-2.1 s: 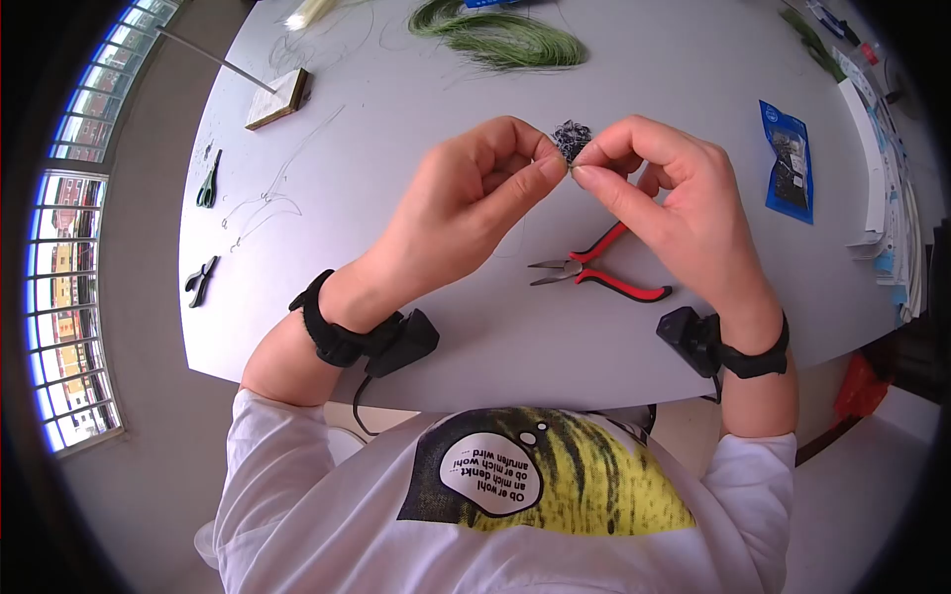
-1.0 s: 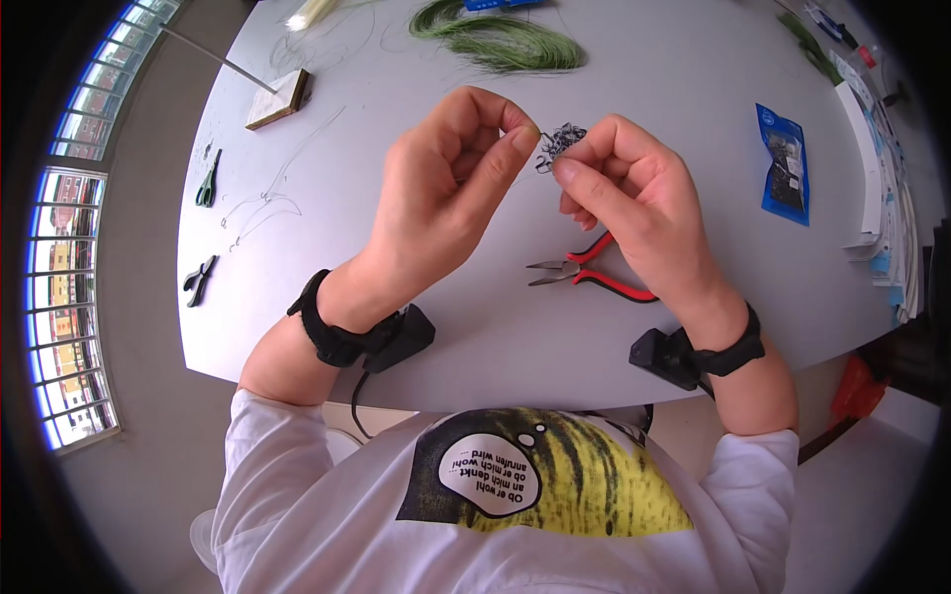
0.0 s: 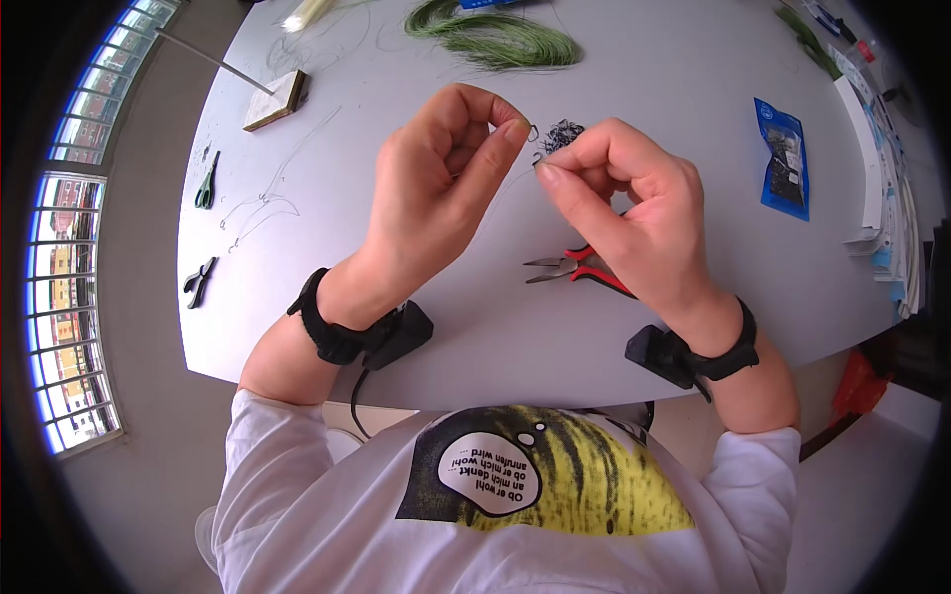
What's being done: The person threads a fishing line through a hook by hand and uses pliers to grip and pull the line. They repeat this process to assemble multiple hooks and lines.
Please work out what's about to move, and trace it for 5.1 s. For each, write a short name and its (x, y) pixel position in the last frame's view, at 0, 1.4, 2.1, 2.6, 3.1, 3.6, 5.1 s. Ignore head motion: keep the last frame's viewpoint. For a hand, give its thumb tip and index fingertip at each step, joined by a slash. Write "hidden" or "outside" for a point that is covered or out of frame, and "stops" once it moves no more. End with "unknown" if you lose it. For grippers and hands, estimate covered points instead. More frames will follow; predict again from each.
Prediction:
small black fishing hook: (533, 131) (541, 133) (534, 131) (544, 143) (553, 152) stops
thin green fishing line strand: (532, 154) (526, 159) (519, 205) (522, 201) (527, 204) (525, 208) (557, 137)
left hand: (514, 127)/(509, 129) (517, 141)/(516, 130) (514, 134)/(501, 133) (525, 152)/(512, 148) (528, 163)/(524, 153) stops
right hand: (552, 173)/(565, 183) (534, 178)/(551, 191) (552, 175)/(561, 179) (577, 146)/(578, 137) (569, 137)/(573, 126) (558, 137)/(553, 136) (578, 134)/(584, 123)

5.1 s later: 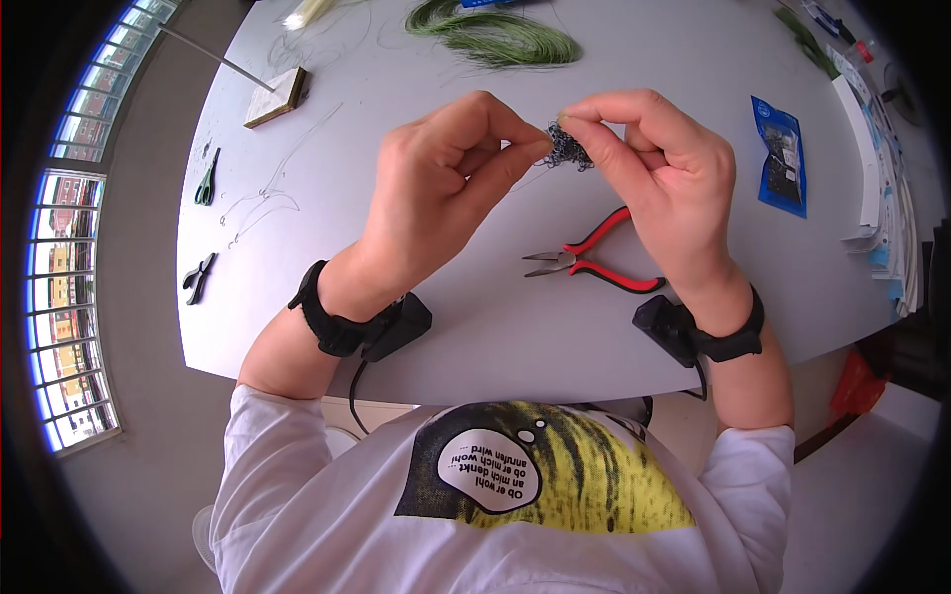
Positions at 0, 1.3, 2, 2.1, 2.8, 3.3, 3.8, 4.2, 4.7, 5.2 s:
small black fishing hook: (553, 144) (549, 137) (552, 137) (546, 130) (559, 152) (562, 156) (541, 123) (547, 135) (558, 154) (551, 143)
thin green fishing line strand: (556, 131) (556, 128) (519, 200) (515, 203) (562, 133) (532, 191) (513, 217) (550, 131) (553, 136) (538, 202)
left hand: (530, 152)/(519, 146) (518, 151)/(512, 143) (526, 145)/(518, 143) (508, 138)/(503, 136) (537, 161)/(526, 152) (536, 163)/(528, 154) (522, 123)/(519, 121) (520, 144)/(514, 138) (533, 162)/(525, 155) (522, 147)/(511, 144)
right hand: (576, 128)/(581, 117) (578, 137)/(581, 129) (545, 153)/(549, 158) (542, 168)/(549, 173) (579, 130)/(589, 123) (557, 139)/(557, 136) (545, 175)/(557, 182) (576, 145)/(576, 141) (567, 134)/(573, 126) (546, 144)/(537, 145)

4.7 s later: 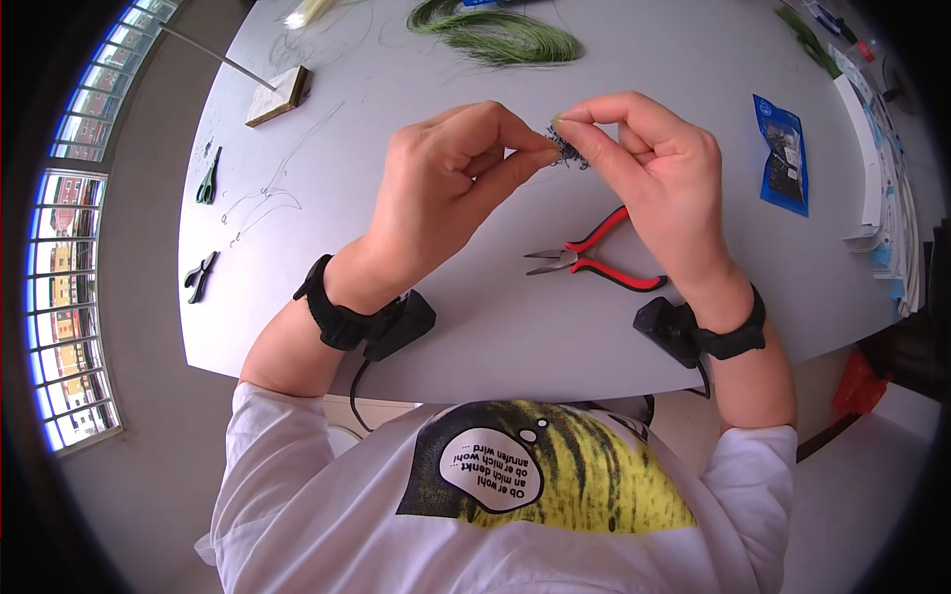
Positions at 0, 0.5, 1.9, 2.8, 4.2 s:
small black fishing hook: (560, 151) (554, 140) (553, 138) (562, 157) (463, 76)
thin green fishing line strand: (556, 134) (541, 199) (546, 199) (554, 137) (452, 179)
left hand: (535, 160)/(527, 153) (524, 145)/(514, 142) (527, 146)/(519, 141) (535, 162)/(521, 156) (444, 71)/(466, 91)
right hand: (569, 132)/(576, 124) (548, 141)/(539, 142) (544, 152)/(541, 157) (564, 131)/(567, 131) (584, 276)/(550, 196)

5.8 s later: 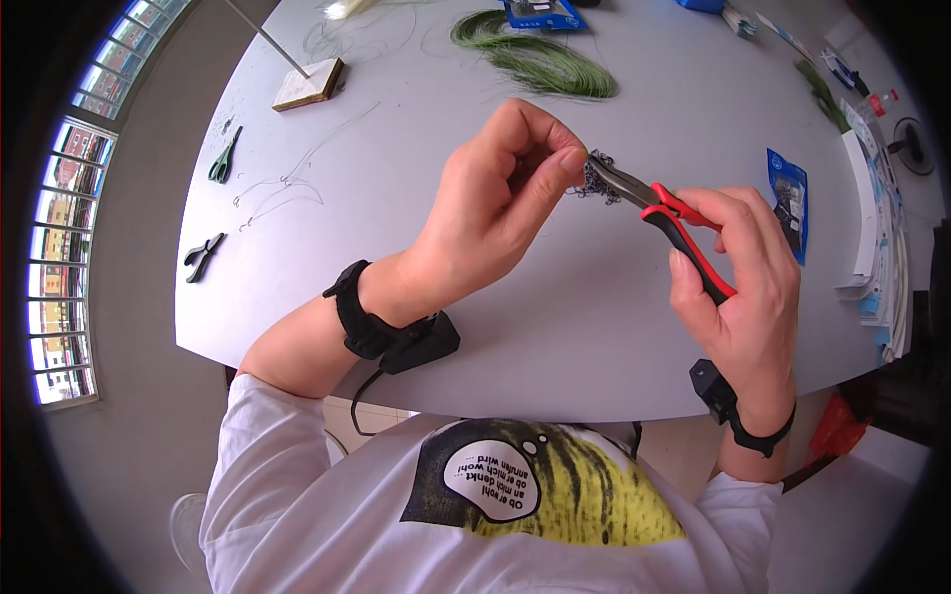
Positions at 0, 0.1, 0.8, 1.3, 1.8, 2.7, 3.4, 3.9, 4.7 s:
red and black pliers: (663, 206) (663, 207) (702, 207) (659, 202) (659, 204) (662, 207) (828, 234) (863, 245) (545, 259)
small black fishing hook: hidden hidden (572, 138) (587, 156) (589, 159) (590, 162) (552, 117) (553, 116) (563, 104)
thin green fishing line strand: hidden hidden (564, 155) (584, 164) (588, 168) (590, 168) (671, 133) (686, 133) (624, 137)
right hand: (679, 256)/(694, 203) (680, 255)/(695, 202) (718, 252)/(734, 206) (677, 249)/(692, 197) (681, 249)/(692, 202) (686, 253)/(695, 203) (829, 265)/(840, 238) (863, 270)/(874, 254) (585, 278)/(563, 236)

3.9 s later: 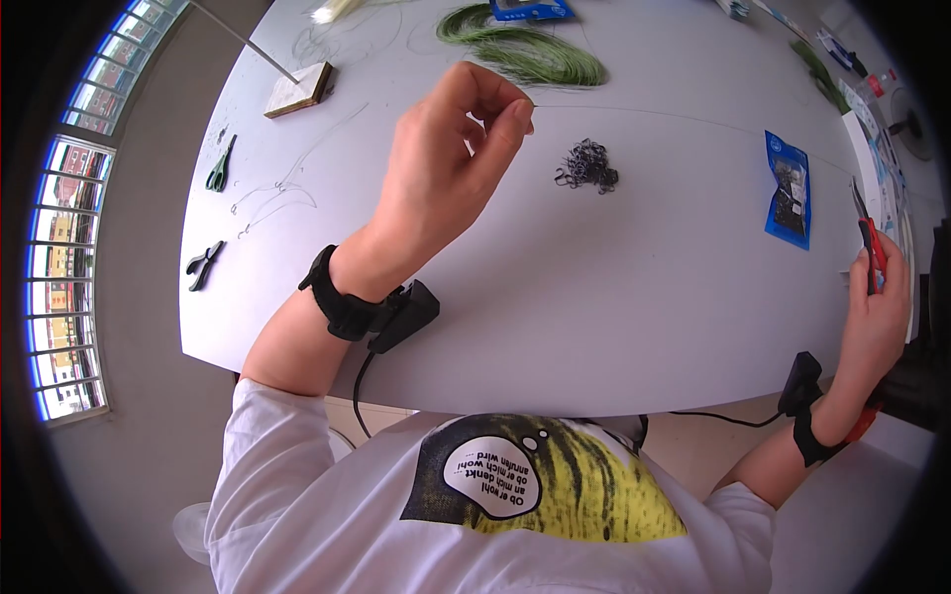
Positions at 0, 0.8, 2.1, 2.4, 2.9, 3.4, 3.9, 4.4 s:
red and black pliers: (868, 227) (537, 252) stops
small black fishing hook: (533, 105) (541, 93) (596, 162) (596, 163) (596, 165) (581, 143) (601, 178) (592, 176)
thin green fishing line strand: (676, 116) (606, 122) (649, 171) (649, 171) (607, 164) (669, 108) (650, 109) (671, 115)
left hand: (524, 108)/(512, 109) (513, 103)/(509, 95) (568, 169)/(568, 161) (575, 172)/(570, 165) (581, 170)/(572, 168) (569, 151)/(567, 148) (578, 167)/(584, 182) (570, 165)/(582, 174)
right hand: (869, 254)/(879, 237) (578, 270)/(553, 228) (613, 167)/(611, 171) (613, 169)/(619, 176) (619, 174)/(626, 175) (773, 108)/(770, 101) (730, 66)/(716, 47) (731, 55)/(714, 39)

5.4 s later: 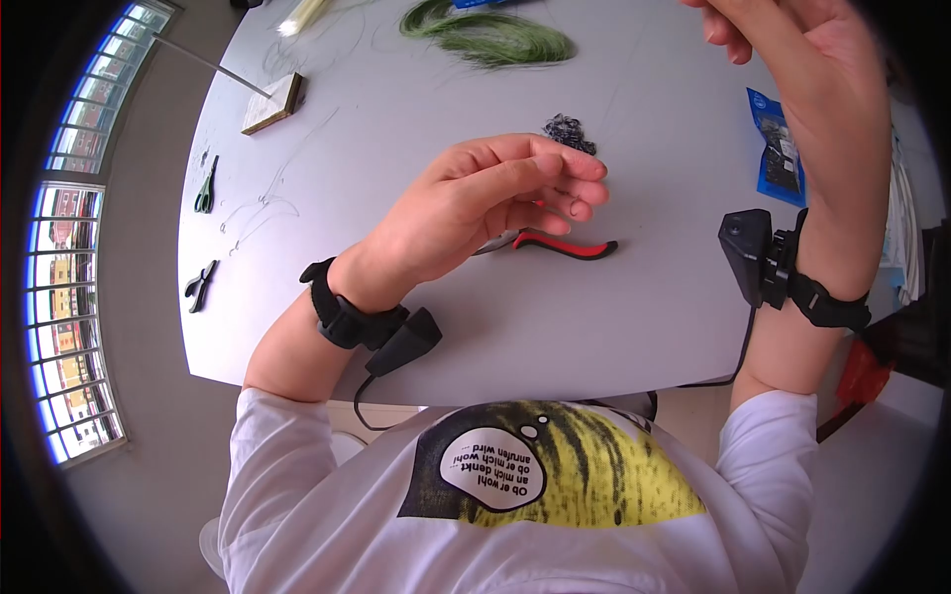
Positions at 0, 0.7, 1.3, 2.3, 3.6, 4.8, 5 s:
small black fishing hook: (563, 165) (542, 141) hidden hidden hidden hidden hidden
left hand: (545, 154)/(590, 169) (529, 138)/(550, 144) (381, 184)/(389, 180) (375, 149)/(376, 138) (627, 150)/(619, 130) (723, 266)/(757, 220) (744, 287)/(775, 222)
right hand: outside (723, 30)/(710, 8) (669, 112)/(650, 91) (577, 125)/(569, 92) (407, 249)/(414, 241) outside (561, 0)/outside

